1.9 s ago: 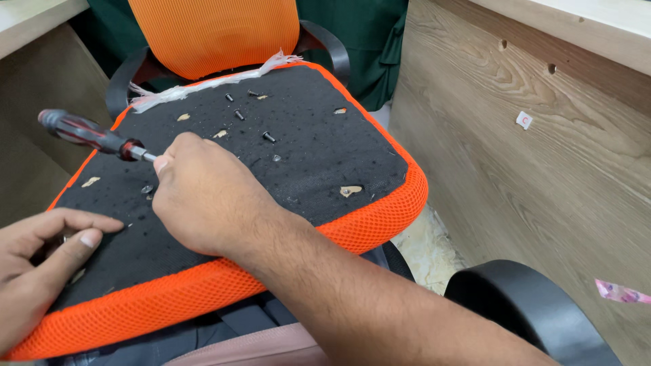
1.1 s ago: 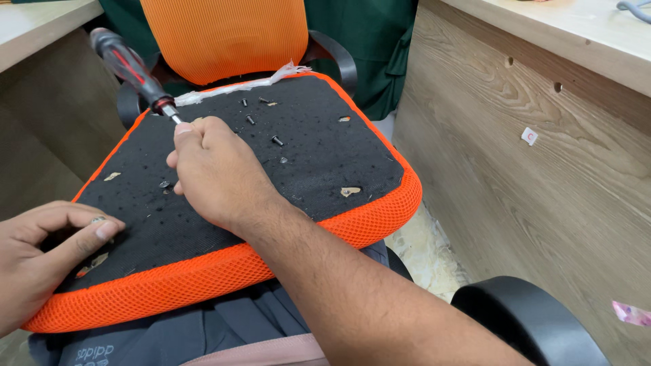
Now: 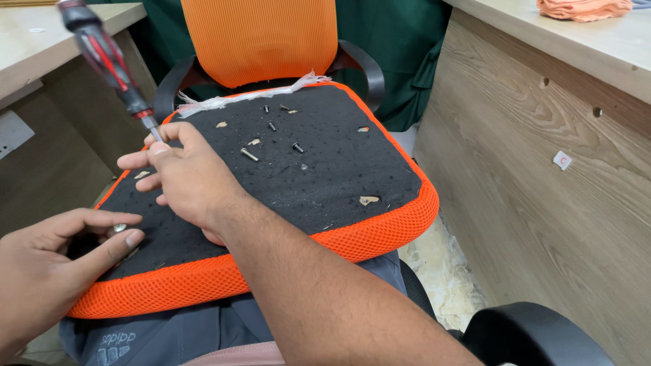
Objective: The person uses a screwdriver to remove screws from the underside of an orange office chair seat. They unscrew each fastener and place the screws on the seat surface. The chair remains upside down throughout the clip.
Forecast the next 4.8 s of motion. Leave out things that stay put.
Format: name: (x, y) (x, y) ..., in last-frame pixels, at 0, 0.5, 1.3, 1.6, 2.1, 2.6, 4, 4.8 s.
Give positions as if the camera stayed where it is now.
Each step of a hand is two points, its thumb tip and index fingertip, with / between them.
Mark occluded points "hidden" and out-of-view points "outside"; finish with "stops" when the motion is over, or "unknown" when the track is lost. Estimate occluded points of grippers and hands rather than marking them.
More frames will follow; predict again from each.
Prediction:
red and black screwdriver: (128, 94) (139, 99) (112, 117) (109, 116) (136, 109) (107, 113) (49, 135) (66, 136)
long silver screw: (120, 229) (109, 246) (90, 246) (96, 242) (108, 244) (115, 258) hidden hidden
left hand: (131, 239)/(137, 229) (119, 256)/(125, 236) (105, 253)/(104, 241) (110, 251)/(108, 239) (115, 257)/(110, 240) (103, 248)/(106, 238) (109, 252)/(110, 237) (103, 250)/(103, 243)
right hand: (157, 147)/(149, 147) (150, 152)/(139, 151) (112, 175)/(108, 172) (110, 177)/(105, 173) (128, 165)/(126, 161) (106, 177)/(101, 173) (73, 209)/(71, 205) (58, 218)/(99, 218)

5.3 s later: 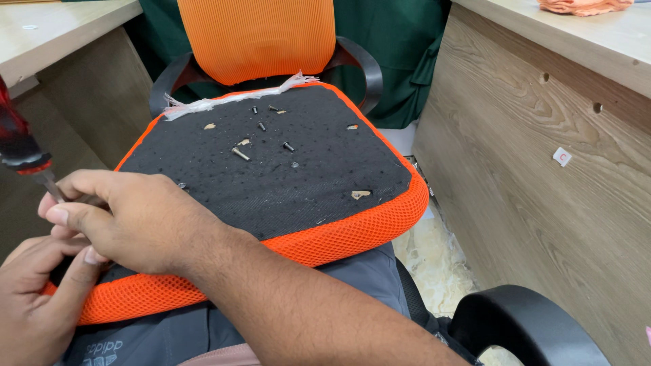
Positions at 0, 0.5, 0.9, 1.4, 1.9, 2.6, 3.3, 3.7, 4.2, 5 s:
red and black screwdriver: (18, 145) (57, 129) (58, 130) (56, 131) (53, 132) (32, 133) (56, 130) (55, 133) (58, 135) (73, 139)
left hand: (100, 254)/(102, 249) (75, 233)/(108, 229) (103, 224)/(98, 224) (108, 213)/(111, 223) (109, 212)/(113, 222) (101, 228)/(112, 215) (110, 214)/(111, 218) (105, 213)/(110, 216) (104, 216)/(106, 222) (111, 212)/(110, 218)
right hand: (54, 210)/(49, 207) (59, 212)/(72, 205) (62, 210)/(59, 198) (63, 215)/(63, 199) (79, 214)/(62, 202) (66, 218)/(65, 205) (78, 208)/(64, 197) (63, 214)/(86, 214) (67, 220)/(87, 209) (70, 213)/(81, 208)

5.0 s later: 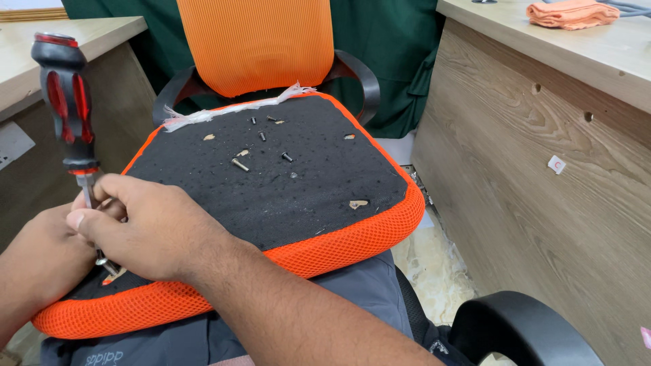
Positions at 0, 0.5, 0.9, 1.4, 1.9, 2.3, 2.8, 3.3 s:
red and black screwdriver: (78, 151) (76, 154) (57, 157) (48, 162) (44, 166) (44, 158) (48, 156) (55, 157)
left hand: (113, 222)/(112, 227) (103, 227)/(114, 225) (111, 229)/(116, 227) (109, 229)/(113, 235) (106, 239)/(116, 237) (103, 240)/(111, 239) (104, 237)/(110, 235) (108, 230)/(120, 224)
right hand: (74, 223)/(84, 218) (78, 223)/(90, 219) (73, 222)/(81, 222) (74, 217)/(74, 221) (54, 236)/(71, 227) (70, 228)/(65, 221) (75, 228)/(76, 226) (73, 226)/(81, 229)

